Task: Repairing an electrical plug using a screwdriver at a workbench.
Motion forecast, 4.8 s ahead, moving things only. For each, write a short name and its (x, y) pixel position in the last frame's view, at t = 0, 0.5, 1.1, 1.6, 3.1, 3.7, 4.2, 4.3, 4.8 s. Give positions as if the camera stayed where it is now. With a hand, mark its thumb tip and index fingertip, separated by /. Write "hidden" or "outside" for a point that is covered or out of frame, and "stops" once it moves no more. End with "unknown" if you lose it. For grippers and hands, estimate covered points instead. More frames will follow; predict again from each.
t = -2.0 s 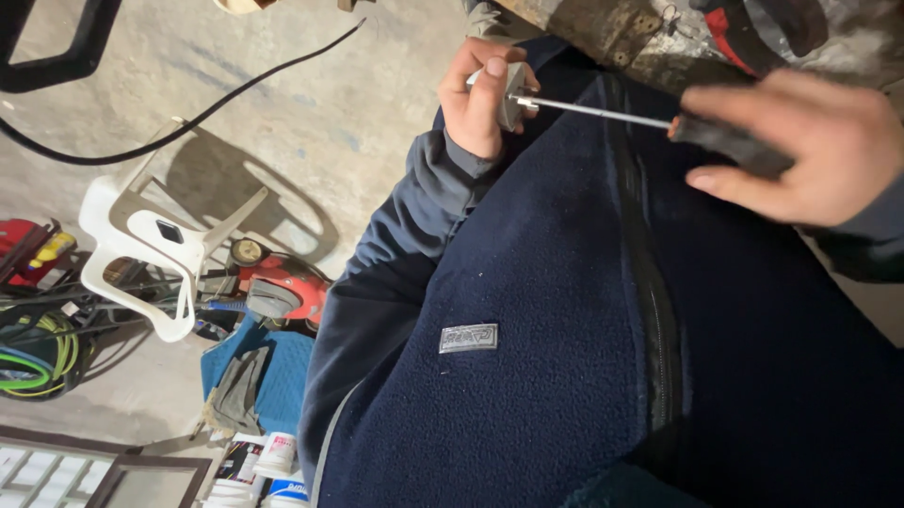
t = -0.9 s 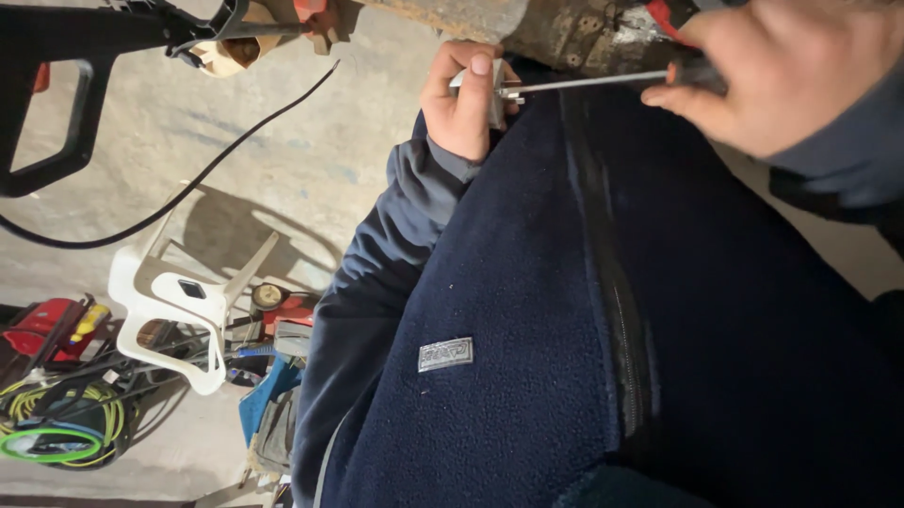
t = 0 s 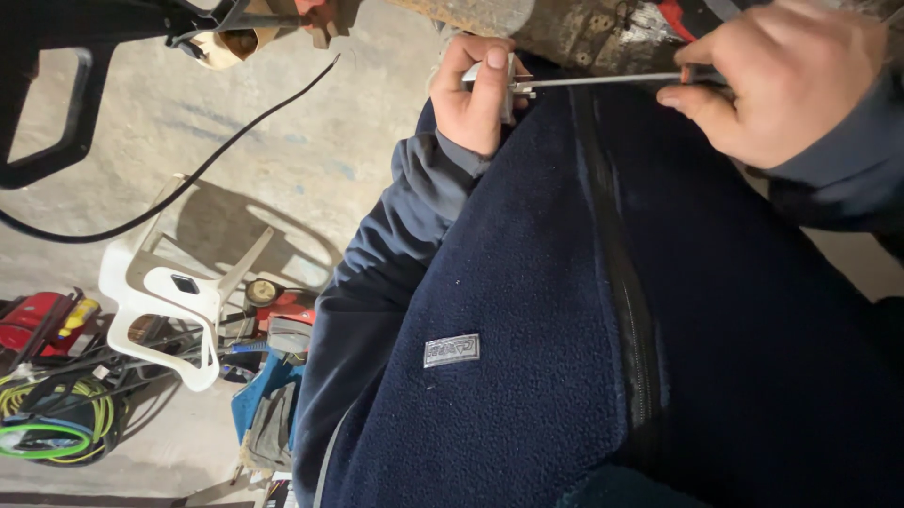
black and orange screwdriver: (684, 76) (681, 69) (679, 72) (660, 74) (584, 43) (596, 42) (606, 42) (609, 42) (584, 133)
white plug cover: (487, 79) (484, 78) (486, 77) (487, 77) (497, 55) (461, 33) (457, 49) (475, 49) (492, 98)
grey plug base with short cable: (513, 87) (510, 86) (512, 84) (514, 85) (512, 59) (479, 38) (477, 54) (506, 58) (531, 101)
left hand: (498, 53)/(508, 53) (492, 52)/(504, 50) (496, 49)/(508, 51) (496, 51)/(507, 51) (480, 4)/(516, 13) outside (415, 25)/(460, 6) (468, 31)/(489, 21) (525, 103)/(504, 67)
right hand: (678, 100)/(708, 62) (668, 96)/(707, 63) (679, 96)/(697, 70) (635, 94)/(665, 72) (549, 54)/(557, 32) outside unknown

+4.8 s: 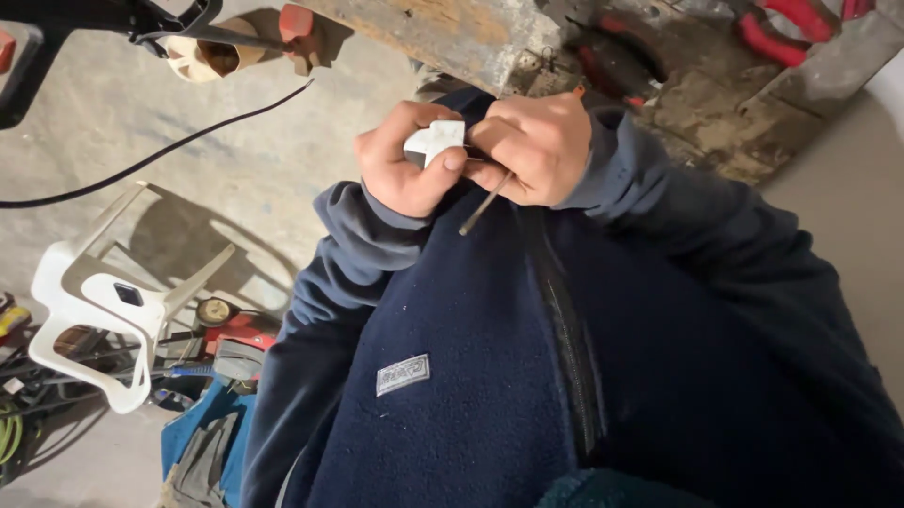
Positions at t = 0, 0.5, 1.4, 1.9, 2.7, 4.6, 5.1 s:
black and orange screwdriver: (511, 175) (555, 140) (677, 141) (681, 172) (741, 93) (603, 119) (568, 112)
white plug cover: (435, 141) (339, 136) hidden hidden hidden hidden hidden
grey plug base with short cable: (468, 145) (516, 135) (625, 129) (649, 142) (682, 51) hidden hidden
grey cable grommet: hidden hidden (396, 247) (431, 182) (420, 134) (479, 124) (495, 121)
left hand: (461, 146)/(447, 116) (290, 146)/(338, 101) outside unknown
right hand: (465, 169)/(477, 147) (523, 151)/(518, 127) (619, 132)/(617, 112) (655, 172)/(649, 121) (711, 60)/(697, 33) (569, 107)/(563, 103) (525, 108)/(525, 109)

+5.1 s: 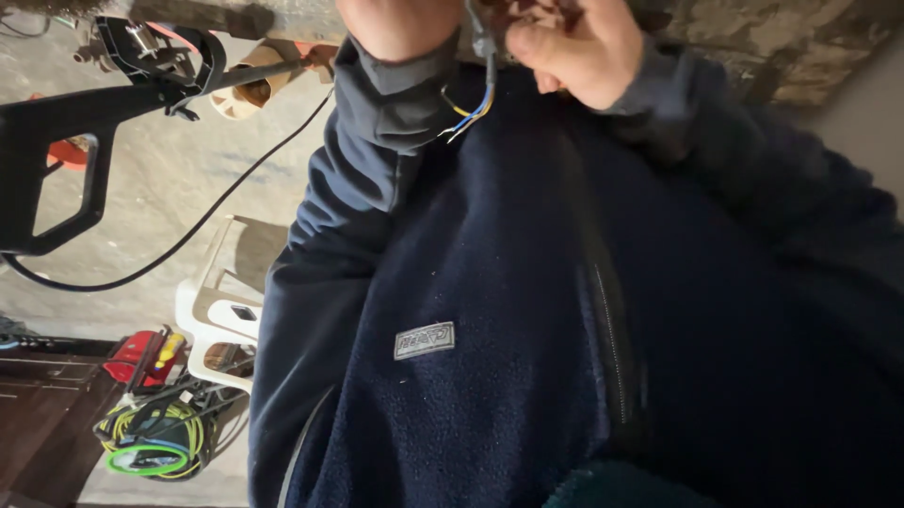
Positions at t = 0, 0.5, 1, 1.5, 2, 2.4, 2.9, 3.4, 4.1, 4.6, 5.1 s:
black and orange screwdriver: (568, 28) (554, 25) outside outside outside outside (568, 18) (558, 35) (584, 72) (609, 4) (481, 123)
grey plug base with short cable: hidden (65, 26) (118, 92) outside (354, 66) (420, 230) (349, 187) (353, 176) (361, 126) (521, 62) (535, 210)
grey cable grommet: (484, 60) (501, 53) hidden hidden hidden hidden (520, 46) (490, 80) (544, 133) (562, 47) hidden
right hand: (516, 37)/(521, 40) (499, 80)/(495, 49) (564, 15)/outside outside outside outside (521, 105)/(505, 59) (501, 100)/(493, 35) (547, 130)/(542, 107) (572, 47)/(569, 17) (484, 143)/(475, 143)

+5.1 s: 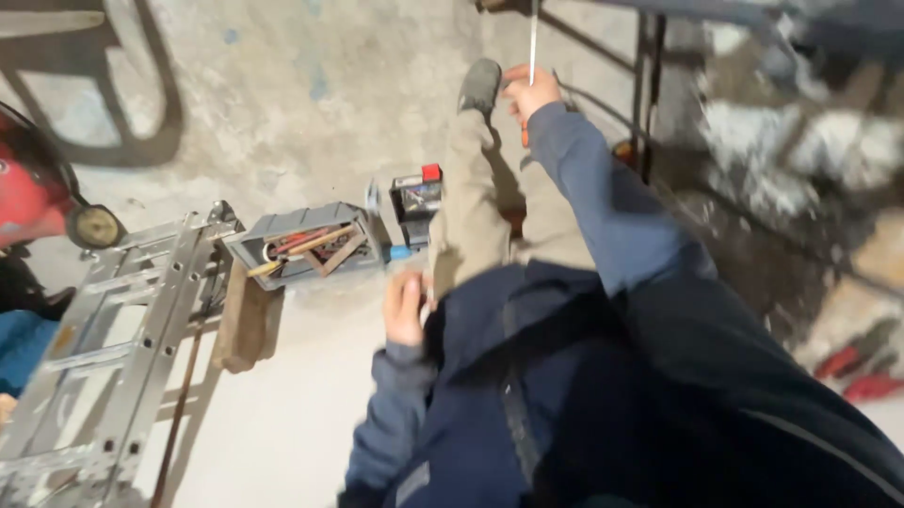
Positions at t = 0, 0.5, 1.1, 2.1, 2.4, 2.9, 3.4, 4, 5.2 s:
black and orange screwdriver: (531, 85) (483, 1) hidden hidden hidden (603, 333) (610, 349) (604, 331) (606, 365)
grey plug base with short cable: (447, 225) (369, 194) (425, 34) (649, 308) (636, 347) outside (848, 313) (812, 291) (716, 238)
left hand: (411, 285)/(421, 278) (383, 250)/(390, 248) (435, 144)/(442, 143) (651, 344)/(739, 368) (589, 340)/(704, 349) outside outside/(871, 320) outside/(818, 289) (812, 244)/(738, 226)
right hand: (507, 94)/(506, 78) outside (424, 91)/(421, 84) (560, 286)/(544, 235) (567, 309)/(562, 289) (578, 314)/(648, 338) (572, 353)/(632, 365) (575, 349)/(627, 336) (581, 397)/(619, 385)

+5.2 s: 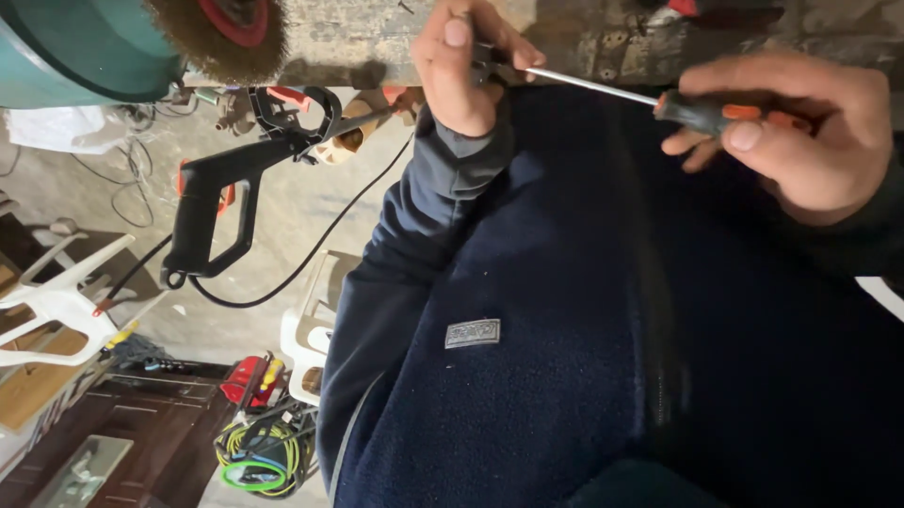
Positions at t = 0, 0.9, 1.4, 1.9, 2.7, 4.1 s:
black and orange screwdriver: (661, 104) (662, 84) (663, 104) (656, 111) (678, 103) (671, 105)
grey plug base with short cable: (483, 65) (483, 72) (494, 77) (488, 78) (501, 80) (499, 75)
left hand: (440, 27)/(493, 38) (445, 30)/(491, 46) (453, 45)/(502, 56) (451, 41)/(500, 51) (465, 50)/(513, 64) (463, 50)/(510, 61)
right hand: (726, 122)/(698, 79) (708, 124)/(682, 66) (713, 144)/(691, 89) (715, 166)/(686, 102) (718, 159)/(727, 107) (710, 152)/(687, 102)

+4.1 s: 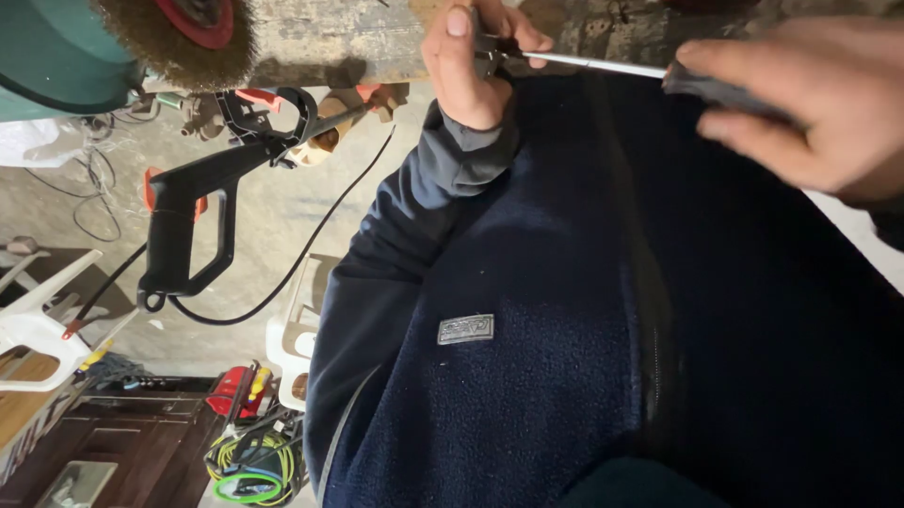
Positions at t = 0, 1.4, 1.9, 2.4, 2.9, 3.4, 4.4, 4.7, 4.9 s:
black and orange screwdriver: (668, 75) (680, 46) (667, 61) (680, 68) (679, 69) (682, 55) (677, 64) (674, 69) (674, 72)
right hand: (708, 123)/(685, 70) (757, 56)/(738, 17) (712, 102)/(693, 71) (719, 95)/(692, 48) (739, 90)/(705, 31) (728, 83)/(708, 41) (714, 120)/(687, 70) (720, 90)/(694, 31) (715, 120)/(688, 78)

